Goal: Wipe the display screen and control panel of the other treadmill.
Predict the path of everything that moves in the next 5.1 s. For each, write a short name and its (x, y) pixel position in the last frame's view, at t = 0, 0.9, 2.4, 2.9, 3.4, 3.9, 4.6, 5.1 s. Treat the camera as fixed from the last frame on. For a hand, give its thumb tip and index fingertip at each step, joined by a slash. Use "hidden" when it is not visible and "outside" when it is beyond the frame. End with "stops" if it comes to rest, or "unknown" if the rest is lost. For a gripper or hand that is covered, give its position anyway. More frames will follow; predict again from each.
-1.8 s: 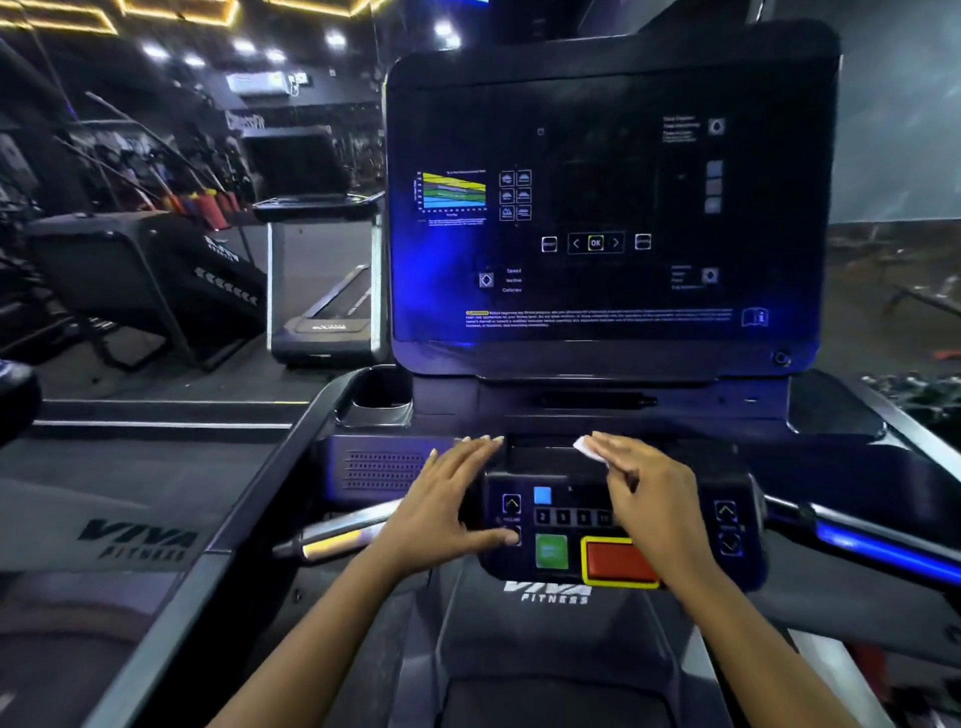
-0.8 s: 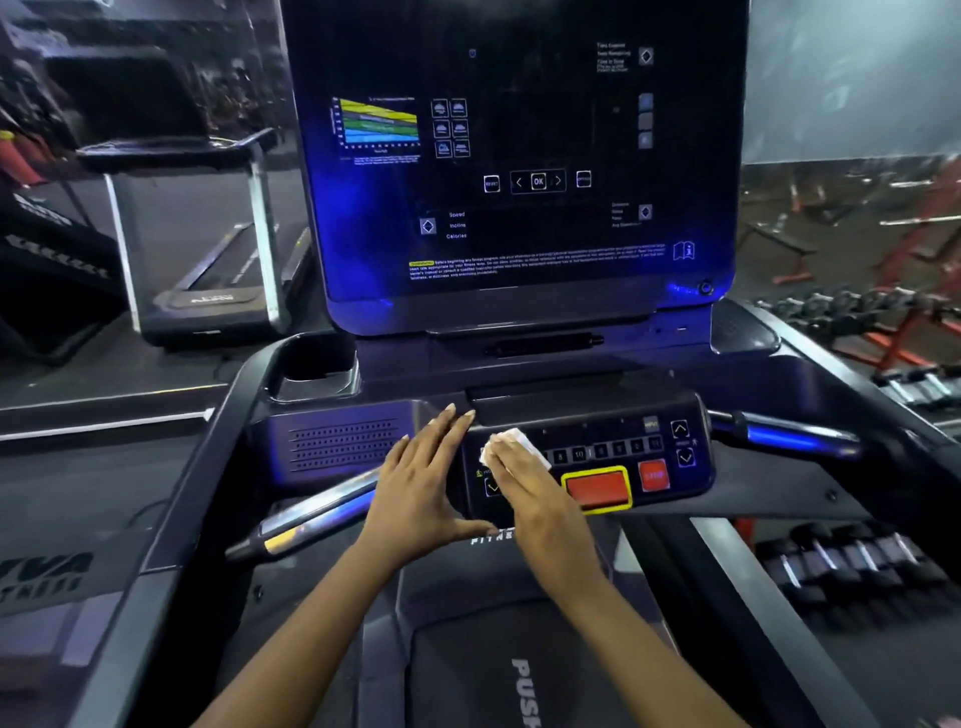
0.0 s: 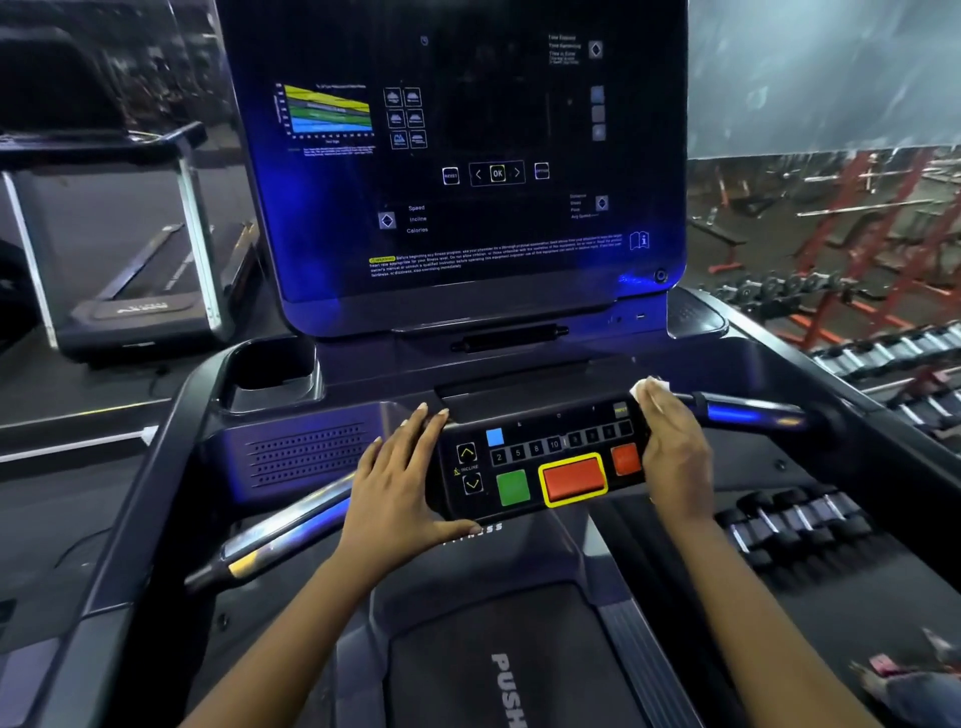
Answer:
crumpled white wet wipe: (649, 387) (637, 444) (492, 435) (585, 431) (558, 488) (528, 498) (576, 436) (474, 501)
right hand: (657, 426)/(641, 388) (643, 471)/(637, 440) (506, 469)/(485, 436) (605, 464)/(582, 426) (576, 524)/(552, 483) (549, 524)/(542, 486) (576, 472)/(570, 439) (495, 526)/(468, 491)

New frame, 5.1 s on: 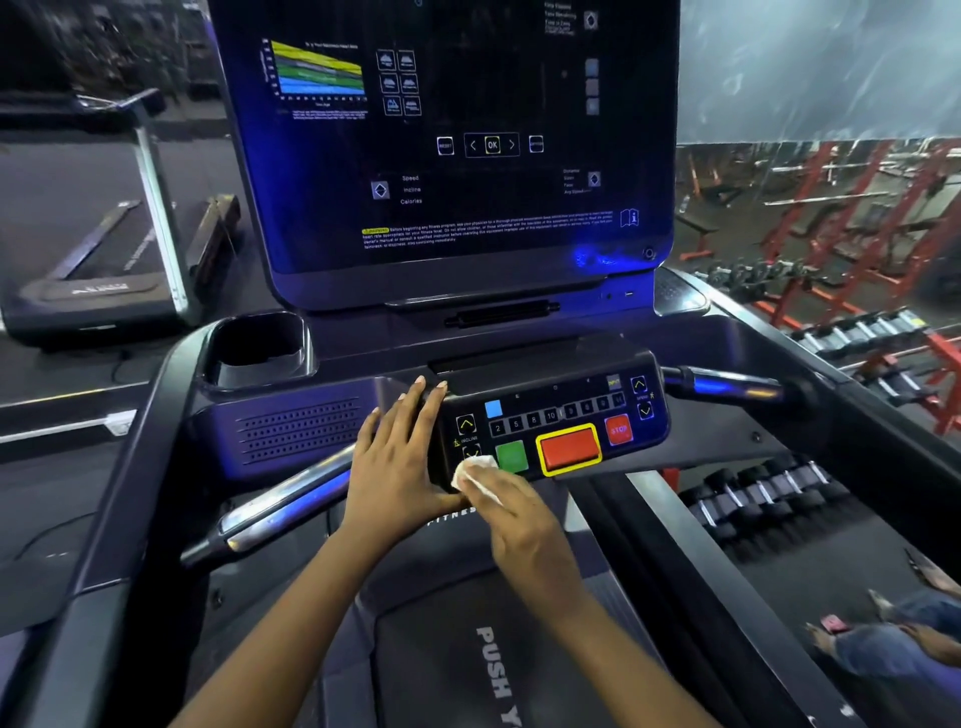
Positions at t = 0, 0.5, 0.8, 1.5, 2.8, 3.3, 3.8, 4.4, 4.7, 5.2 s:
crumpled white wet wipe: (475, 471) (484, 471) (504, 337) (479, 368) (455, 362) (465, 388) (558, 353) (514, 360) (486, 378) (450, 379)
left hand: (481, 494)/(437, 388) (483, 492)/(439, 386) (482, 425)/(422, 356) (495, 401)/(460, 356) (464, 417)/(427, 376) (470, 420)/(429, 371) (501, 407)/(470, 356) (504, 408)/(472, 363) (483, 411)/(450, 363) (474, 415)/(438, 369)
right hand: (496, 494)/(468, 462) (499, 497)/(475, 468) (539, 351)/(502, 334) (509, 359)/(475, 366) (463, 360)/(444, 360) (488, 378)/(454, 385) (577, 346)/(550, 351) (531, 352)/(503, 357) (511, 365)/(474, 371) (466, 371)/(439, 379)

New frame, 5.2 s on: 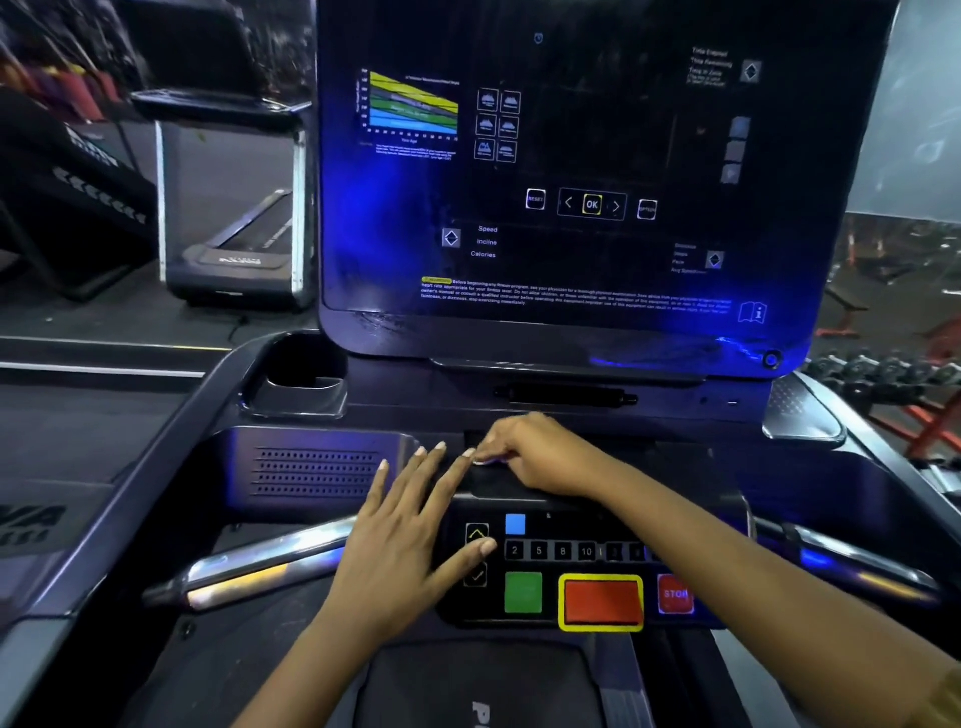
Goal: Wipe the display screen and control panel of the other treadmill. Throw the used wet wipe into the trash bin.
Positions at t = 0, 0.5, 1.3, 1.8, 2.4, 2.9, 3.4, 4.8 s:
crumpled white wet wipe: (482, 459) (416, 383) (365, 311) (522, 332) (423, 355) (622, 577) hidden hidden
left hand: (487, 528)/(464, 453) (417, 514)/(400, 450) (420, 514)/(404, 451) (418, 521)/(408, 449) (394, 546)/(407, 443) (504, 611)/(519, 519) unknown
right hand: (502, 455)/(470, 456) (424, 383)/(424, 390) (386, 332)/(365, 325) (542, 353)/(516, 334) (453, 372)/(423, 357) (646, 602)/(611, 548) unknown

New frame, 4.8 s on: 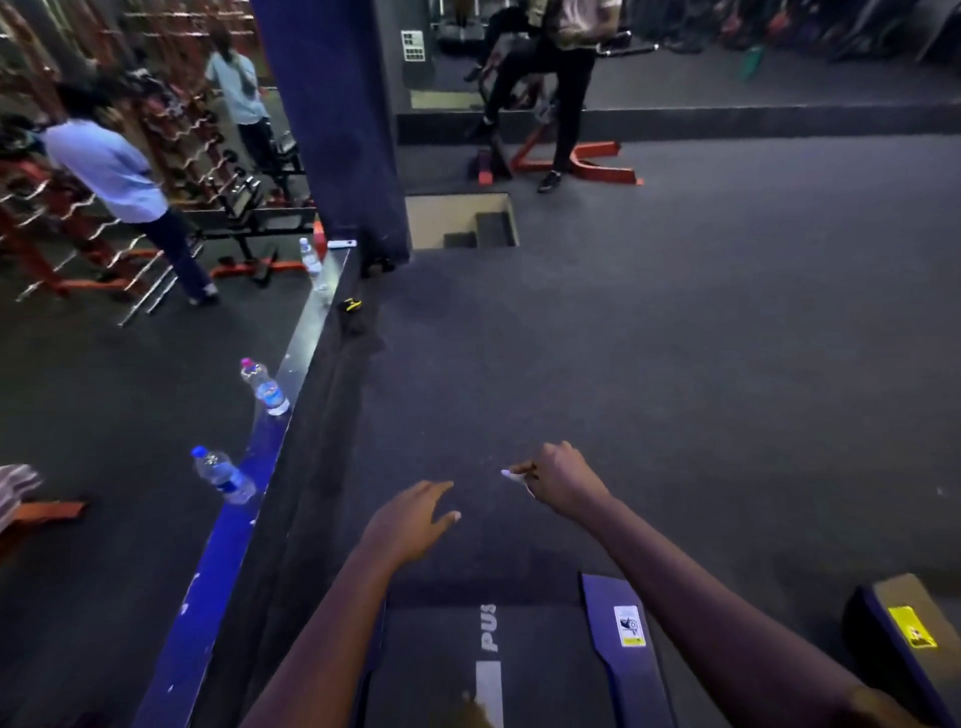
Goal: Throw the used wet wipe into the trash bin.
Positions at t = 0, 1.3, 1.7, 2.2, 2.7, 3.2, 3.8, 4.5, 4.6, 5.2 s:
crumpled white wet wipe: (517, 477) (686, 323) (777, 298) (909, 290) outside outside outside outside outside outside
left hand: (457, 508)/(449, 475) (654, 312)/(657, 306) (748, 279)/(759, 277) (874, 271)/(879, 272) outside outside outside outside outside outside
right hand: (528, 468)/(512, 462) (686, 320)/(684, 319) (779, 293)/(782, 293) (909, 282)/(912, 285) outside outside outside outside outside outside

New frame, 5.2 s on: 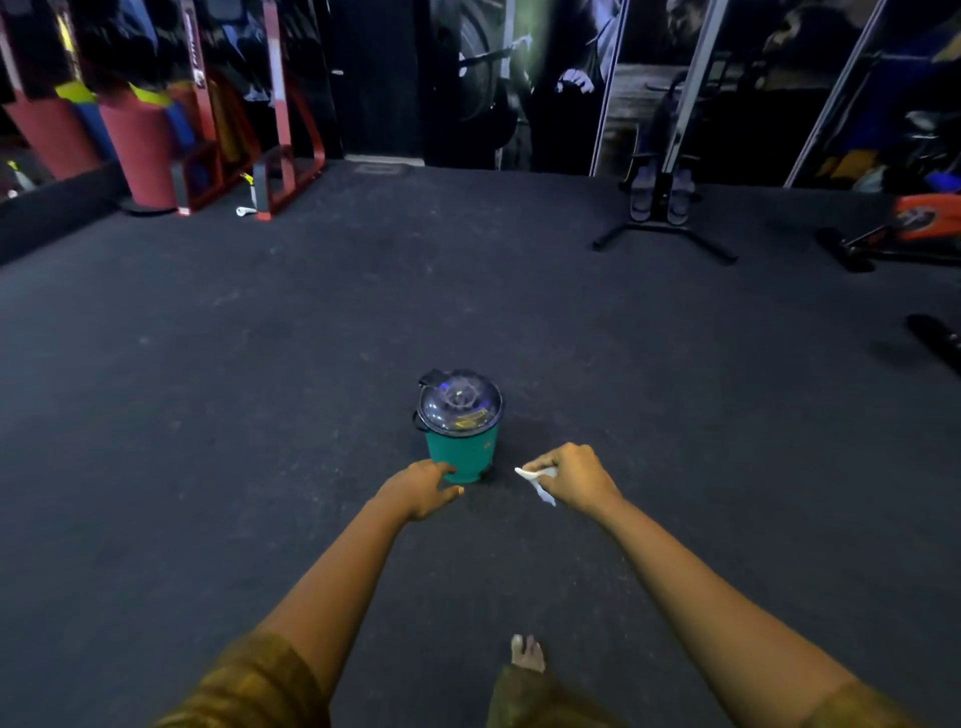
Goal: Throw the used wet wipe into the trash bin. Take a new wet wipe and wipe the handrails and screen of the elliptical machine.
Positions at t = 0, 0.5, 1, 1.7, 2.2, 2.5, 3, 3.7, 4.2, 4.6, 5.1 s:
crumpled white wet wipe: (536, 480) (495, 356) (486, 334) (494, 347) (509, 405) (510, 406) (489, 392) hidden hidden hidden hidden
round black trash bin lid: (459, 402) (459, 402) (459, 402) (459, 402) (459, 402) (451, 399) (442, 376) (453, 395) (453, 395) hidden hidden
left hand: (460, 486)/(451, 466) (442, 391)/(433, 388) (450, 358)/(443, 359) (467, 383)/(464, 391) (462, 422)/(470, 434) (460, 418)/(468, 427) (439, 385)/(444, 390) (463, 396)/(465, 407) (604, 385)/(600, 385) (930, 461)/(922, 453) outside
right hand: (529, 474)/(534, 498) (495, 357)/(487, 357) (482, 330)/(478, 330) (497, 343)/(489, 343) (514, 402)/(508, 400) (514, 403)/(509, 401) (489, 390)/(489, 390) (502, 391)/(498, 394) (650, 394)/(652, 400) outside outside

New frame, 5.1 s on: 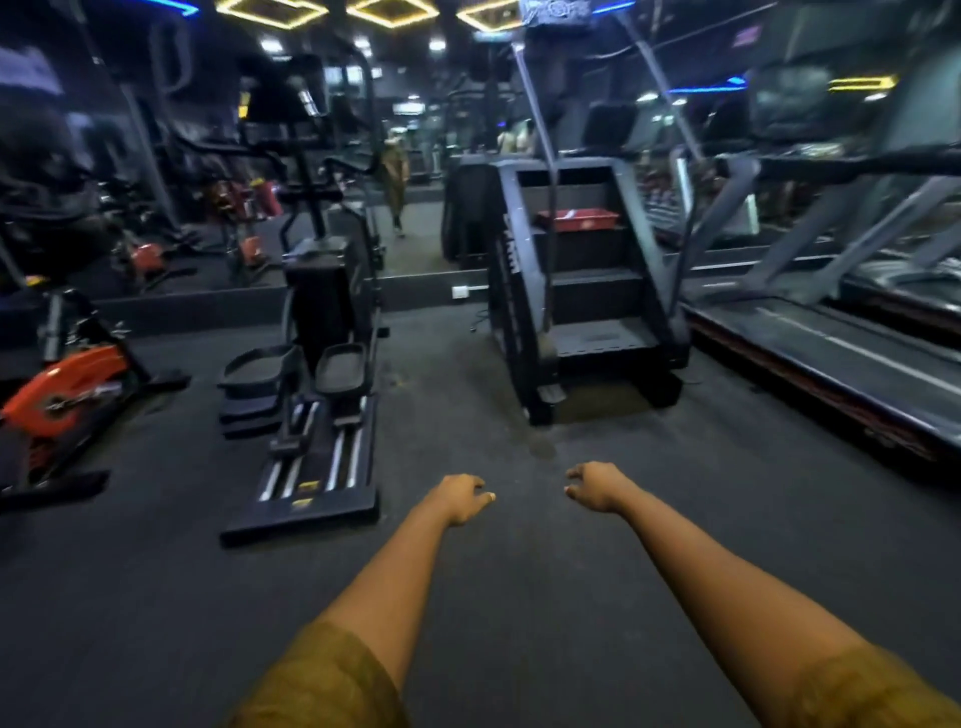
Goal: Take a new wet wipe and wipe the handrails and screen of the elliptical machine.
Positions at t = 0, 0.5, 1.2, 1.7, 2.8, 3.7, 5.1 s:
left hand: (486, 500)/(473, 489) (587, 340)/(579, 336) (605, 272)/(598, 271) (592, 235)/(586, 235) (567, 219)/(562, 213) stops
right hand: (560, 487)/(564, 473) (648, 338)/(650, 337) (639, 266)/(639, 266) (615, 227)/(613, 229) (577, 220)/(573, 219) (572, 220)/(572, 224) (570, 214)/(569, 212)

